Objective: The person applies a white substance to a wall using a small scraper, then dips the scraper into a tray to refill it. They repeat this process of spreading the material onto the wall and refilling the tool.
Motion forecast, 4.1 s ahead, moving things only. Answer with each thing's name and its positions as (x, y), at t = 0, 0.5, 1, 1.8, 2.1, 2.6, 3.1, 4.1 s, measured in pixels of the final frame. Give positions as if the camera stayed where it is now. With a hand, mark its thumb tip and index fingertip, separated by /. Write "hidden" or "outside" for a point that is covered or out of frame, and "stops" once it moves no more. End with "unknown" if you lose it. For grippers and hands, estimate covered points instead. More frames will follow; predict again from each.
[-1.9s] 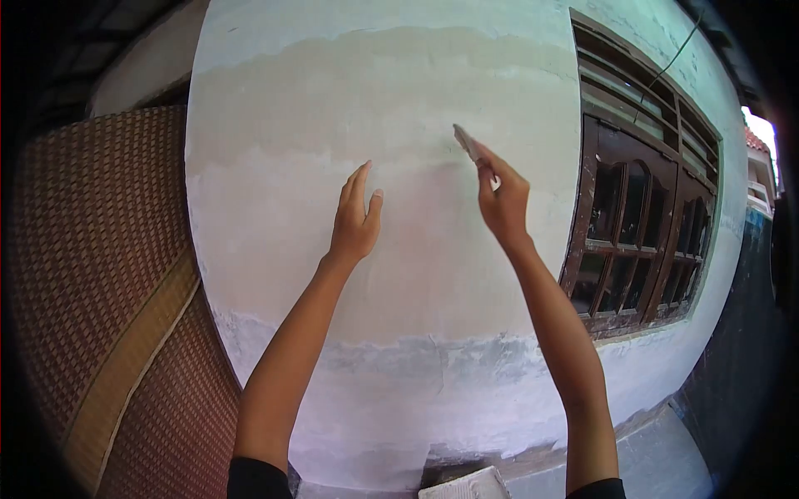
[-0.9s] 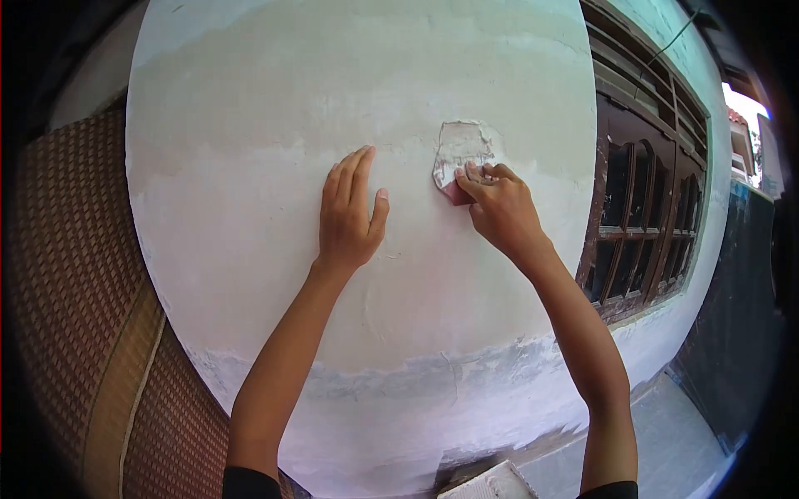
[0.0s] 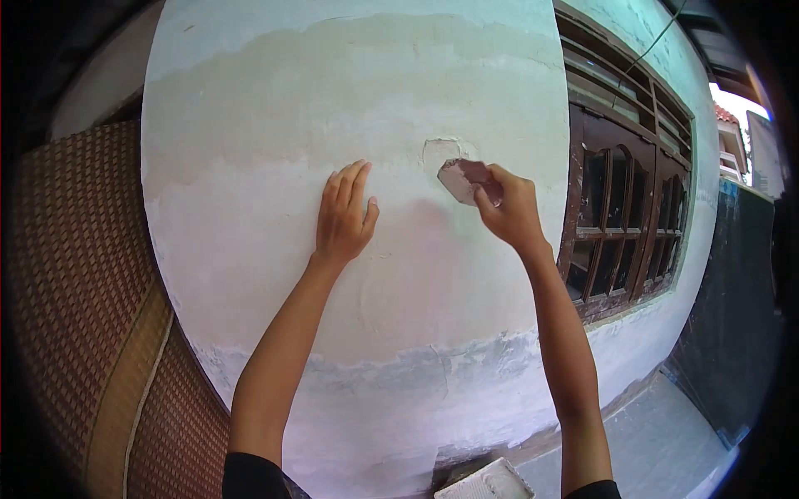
small red plastic scraper: (468, 182) (464, 148) (496, 150) (484, 147) (488, 141) (495, 149) (505, 155) (501, 157)
right hand: (477, 187)/(475, 176) (468, 139)/(473, 143) (501, 143)/(509, 146) (495, 137)/(497, 137) (496, 133)/(502, 135) (498, 141)/(504, 143) (506, 149)/(508, 150) (505, 147)/(508, 149)

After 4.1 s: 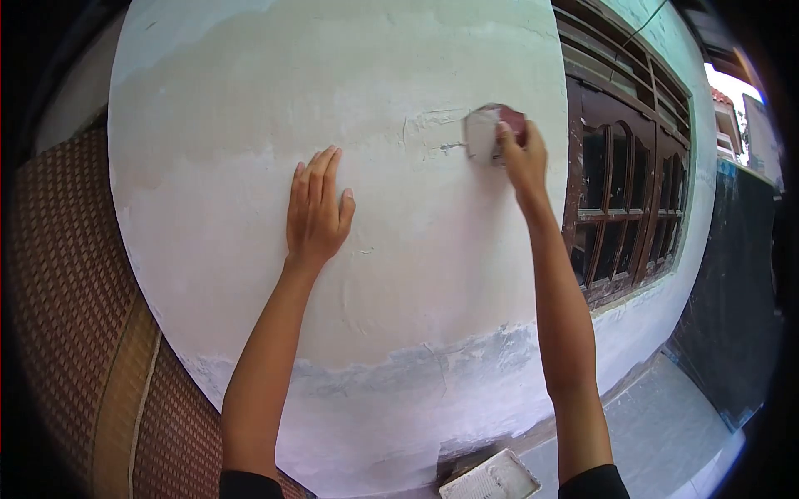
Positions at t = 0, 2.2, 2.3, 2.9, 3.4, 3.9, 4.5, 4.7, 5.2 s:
small red plastic scraper: (494, 133) (456, 140) (454, 141) (457, 137) (468, 144) (513, 143) (505, 126) (466, 134) (429, 139)
right hand: (498, 123)/(501, 125) (468, 130)/(475, 133) (462, 131)/(471, 134) (472, 127)/(481, 123) (481, 135)/(491, 128) (513, 132)/(515, 131) (511, 118)/(511, 120) (484, 124)/(489, 124) (447, 129)/(457, 121)

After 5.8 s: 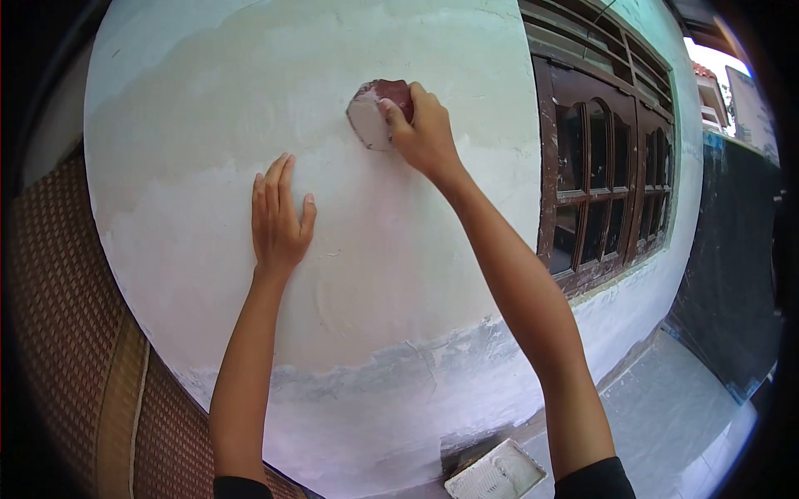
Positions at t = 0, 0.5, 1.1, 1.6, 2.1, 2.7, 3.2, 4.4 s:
small red plastic scraper: (380, 114) (433, 109) (448, 110) (515, 129) (521, 134) (533, 140) (509, 136) (528, 126)
right hand: (395, 101)/(410, 92) (447, 101)/(451, 99) (462, 103)/(463, 102) (518, 121)/(519, 123) (523, 124)/(526, 126) (539, 133)/(539, 139) (515, 126)/(519, 128) (534, 117)/(539, 120)

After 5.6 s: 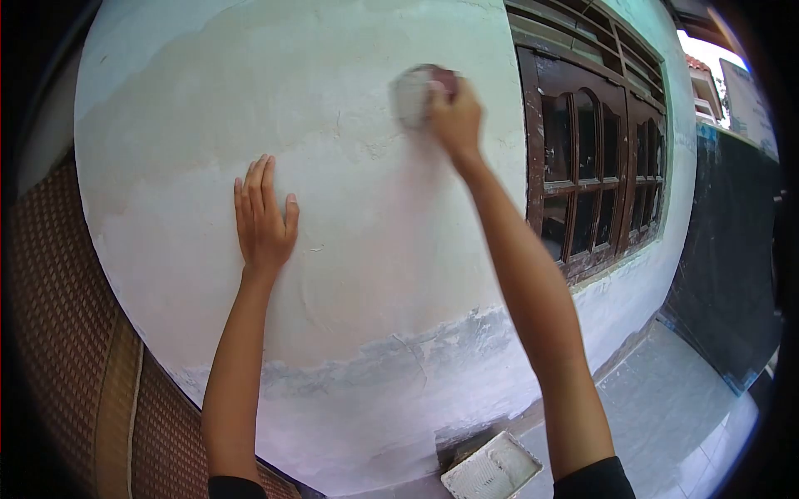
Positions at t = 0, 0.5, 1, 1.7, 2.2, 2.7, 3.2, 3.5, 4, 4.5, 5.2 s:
small red plastic scraper: (424, 96) (440, 121) (345, 129) (393, 113) (410, 108) (364, 119) (359, 123) (432, 125) (485, 230) (517, 371) (515, 466)
right hand: (438, 87)/(447, 82) (447, 111)/(449, 110) (349, 119)/(366, 117) (395, 101)/(407, 107) (408, 96)/(419, 100) (375, 103)/(382, 108) (370, 110)/(381, 113) (442, 112)/(447, 117) (499, 221)/(492, 223) (524, 365)/(519, 362) (516, 462)/(519, 460)

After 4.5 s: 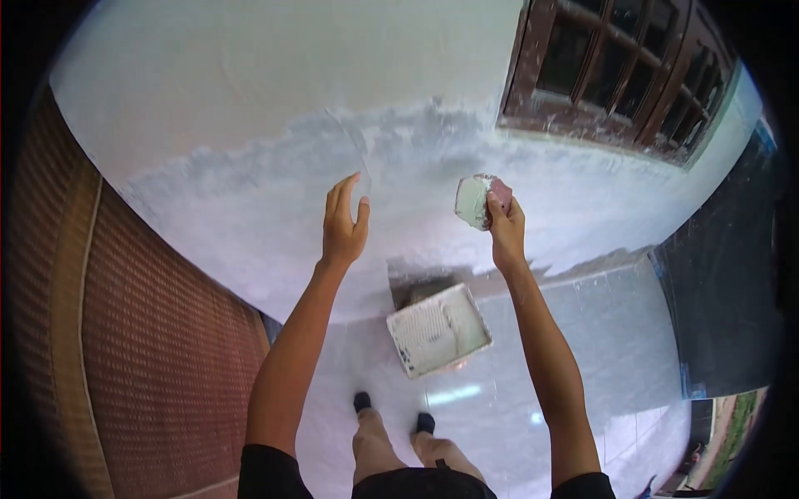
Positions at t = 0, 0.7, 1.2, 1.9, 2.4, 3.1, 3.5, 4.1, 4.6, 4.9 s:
small red plastic scraper: (482, 201) (463, 329) (459, 330) (443, 339) (414, 357) (414, 359) (422, 355) (423, 288) outside hidden
left hand: (363, 201)/(359, 176) (390, 339)/(386, 328) (399, 359)/(393, 349) (401, 360)/(395, 348) (399, 361)/(395, 349) (397, 360)/(397, 351) (395, 357)/(392, 346) (368, 278)/(369, 257) (231, 105)/(226, 72) (189, 23)/outside
right hand: (491, 195)/(488, 192) (465, 326)/(470, 325) (460, 329)/(463, 327) (444, 341)/(445, 339) (417, 356)/(417, 354) (416, 355)/(417, 352) (424, 348)/(423, 346) (435, 284)/(427, 266) outside unknown

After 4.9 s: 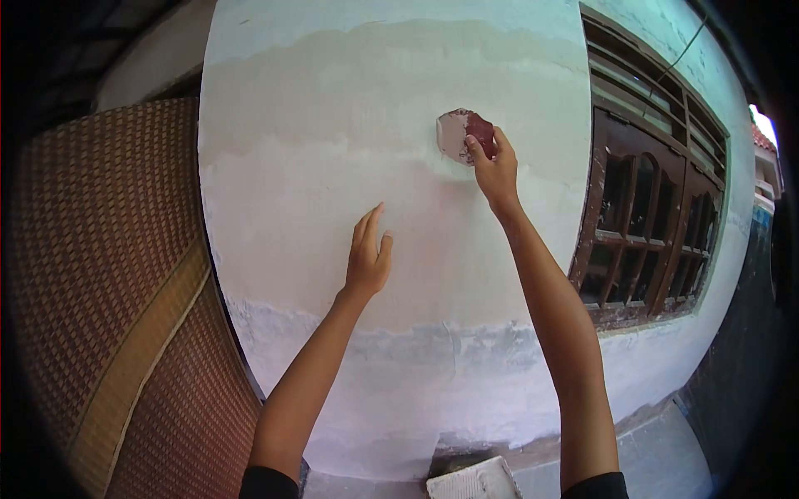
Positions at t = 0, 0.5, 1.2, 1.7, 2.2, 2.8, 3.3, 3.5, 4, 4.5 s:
small red plastic scraper: (466, 136) (440, 160) (428, 178) (431, 190) (427, 204) (446, 141) (456, 117) (431, 139) (479, 128) (477, 136)
left hand: (388, 235)/(382, 205) (385, 204)/(379, 172) (379, 192)/(374, 160) (382, 189)/(374, 158) (383, 187)/(375, 156) stops
right hand: (471, 138)/(475, 129) (458, 174)/(445, 159) (441, 195)/(430, 172) (443, 205)/(433, 185) (443, 217)/(433, 200) (446, 134)/(456, 130) (457, 111)/(465, 105) (439, 128)/(448, 119) (481, 121)/(490, 122) (480, 131)/(487, 132)

